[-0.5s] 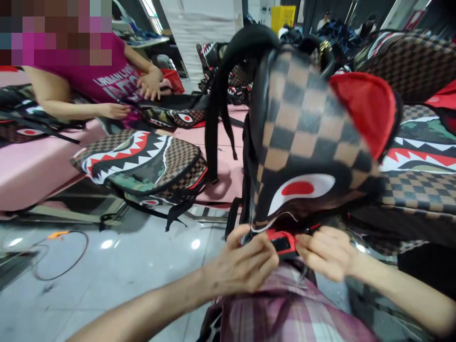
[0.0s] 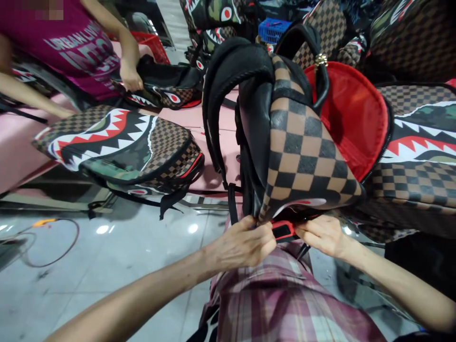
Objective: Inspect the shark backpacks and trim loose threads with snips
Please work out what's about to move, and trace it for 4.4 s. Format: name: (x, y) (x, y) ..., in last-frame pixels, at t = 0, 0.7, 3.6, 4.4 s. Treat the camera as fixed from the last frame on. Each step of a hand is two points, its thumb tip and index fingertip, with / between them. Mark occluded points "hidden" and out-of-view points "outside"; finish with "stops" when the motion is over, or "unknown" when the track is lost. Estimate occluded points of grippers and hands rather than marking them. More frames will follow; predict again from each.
checkered camo shark backpack: (299, 143) (289, 138) (268, 182) (252, 177)
small metal thread snips: (303, 252) hidden (291, 180) hidden
left hand: (267, 240)/(269, 241) (310, 212)/(304, 217) (248, 203)/(254, 187) (243, 181)/(269, 157)
right hand: (304, 234)/(299, 236) (329, 197)/(336, 194) (269, 191)/(272, 167) (252, 213)/(258, 194)

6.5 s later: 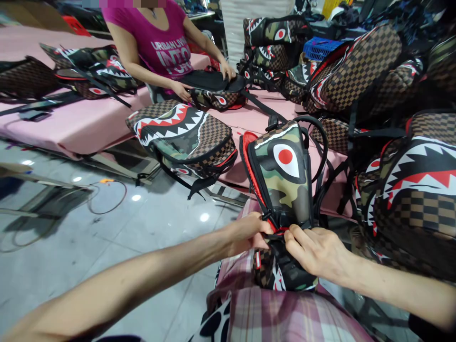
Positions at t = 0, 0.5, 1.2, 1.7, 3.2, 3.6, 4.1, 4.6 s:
checkered camo shark backpack: (281, 204) (297, 203) (298, 197) (304, 198) (307, 201) (306, 210) (311, 206) (308, 211)
small metal thread snips: hidden hidden (324, 282) (337, 269) (333, 226) (312, 231) (301, 230) (313, 259)
left hand: (276, 238)/(279, 231) (292, 230)/(284, 231) (296, 250)/(292, 258) (295, 240)/(304, 243) (295, 241)/(308, 240) (285, 208)/(289, 204) (292, 202)/(293, 201) (300, 97)/(283, 110)
right hand: (296, 242)/(286, 238) (316, 247)/(311, 251) (327, 261)/(318, 260) (334, 250)/(323, 246) (332, 238)/(330, 224) (330, 228)/(316, 219) (319, 219)/(306, 212) (319, 242)/(308, 245)

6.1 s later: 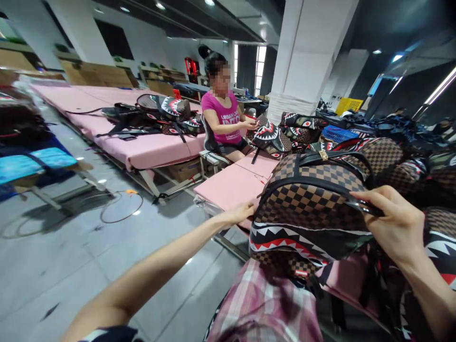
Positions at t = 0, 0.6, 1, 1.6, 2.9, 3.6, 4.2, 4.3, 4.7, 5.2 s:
checkered camo shark backpack: (310, 217) (326, 225) (336, 223) (345, 229) (347, 225) (346, 228) (346, 231) (345, 231) (349, 232) (331, 229)
small metal thread snips: (362, 206) outside (419, 238) (429, 240) (393, 225) (389, 227) (406, 230) (396, 227) (410, 229) (373, 258)
left hand: (263, 207)/(257, 213) (299, 186)/(293, 170) (326, 179)/(319, 158) (392, 238)/(386, 237) (381, 198)/(380, 205) (386, 204)/(382, 210) (388, 199)/(385, 203) (385, 199)/(385, 205) (382, 203)/(383, 209) (322, 164)/(321, 163)
right hand: (369, 208)/(352, 195) (405, 222)/(392, 219) (390, 227)/(381, 225) (410, 232)/(386, 229) (408, 235)/(398, 230) (406, 236)/(395, 233) (410, 237)/(402, 231) (410, 237)/(402, 231) (393, 222)/(388, 211) (371, 248)/(366, 230)

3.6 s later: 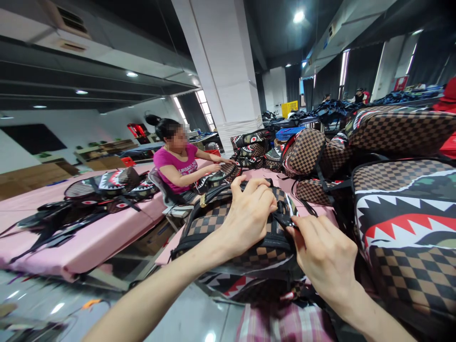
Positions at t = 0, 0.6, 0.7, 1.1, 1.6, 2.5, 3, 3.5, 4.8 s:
checkered camo shark backpack: (241, 247) (242, 250) (241, 251) (243, 251) (236, 253) (245, 237) (232, 244) (240, 250) (244, 237)
small metal thread snips: (286, 221) (297, 217) (289, 218) (308, 211) (275, 264) (311, 190) hidden hidden (266, 197)
left hand: (271, 202)/(273, 209) (270, 197)/(275, 201) (268, 198)/(275, 202) (265, 204)/(274, 207) (212, 192)/(223, 187) (192, 210)/(197, 217) (216, 215)/(218, 216) (216, 208)/(232, 203) (214, 207)/(214, 200)
right hand: (297, 224)/(294, 223) (300, 223)/(296, 220) (299, 224)/(295, 220) (291, 213)/(293, 202) (275, 252)/(263, 237) (298, 191)/(297, 184) (270, 215)/(265, 205) (273, 243)/(266, 231) (269, 190)/(254, 186)

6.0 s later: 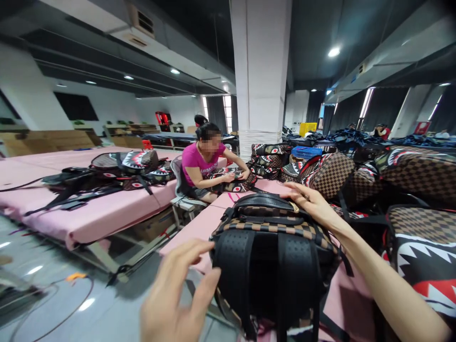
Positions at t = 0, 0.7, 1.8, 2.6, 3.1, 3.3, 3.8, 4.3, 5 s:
checkered camo shark backpack: (274, 261) (260, 269) (274, 264) (275, 254) (306, 239) (306, 243) (285, 269) (291, 277) (300, 276)
small metal thread snips: hidden (294, 223) (340, 238) (339, 231) (339, 226) (349, 223) (293, 210) (298, 195) (298, 200)
left hand: (234, 277)/(226, 265) (246, 254)/(234, 256) (274, 261)/(269, 236) (297, 271)/(292, 240) unknown
right hand: (293, 192)/(285, 184) (277, 211)/(267, 209) (332, 238)/(330, 228) (291, 194)/(285, 200) (326, 224)/(316, 216) (331, 222)/(326, 228) (287, 219)/(287, 222) (286, 205)/(295, 212) (287, 209)/(300, 219)

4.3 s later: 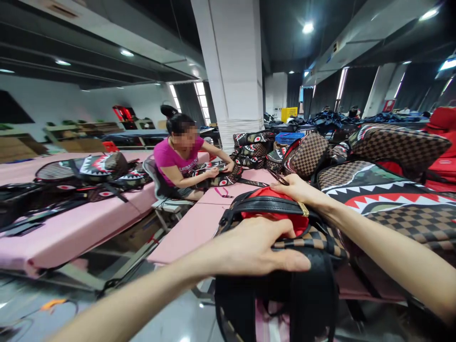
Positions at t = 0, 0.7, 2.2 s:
small metal thread snips: (279, 178) (280, 183) (325, 251)
left hand: (309, 268)/(298, 249) (280, 245)/(267, 242) (256, 230)/(260, 227)
right hand: (268, 189)/(278, 195) (269, 193)/(283, 200) (312, 230)/(299, 226)

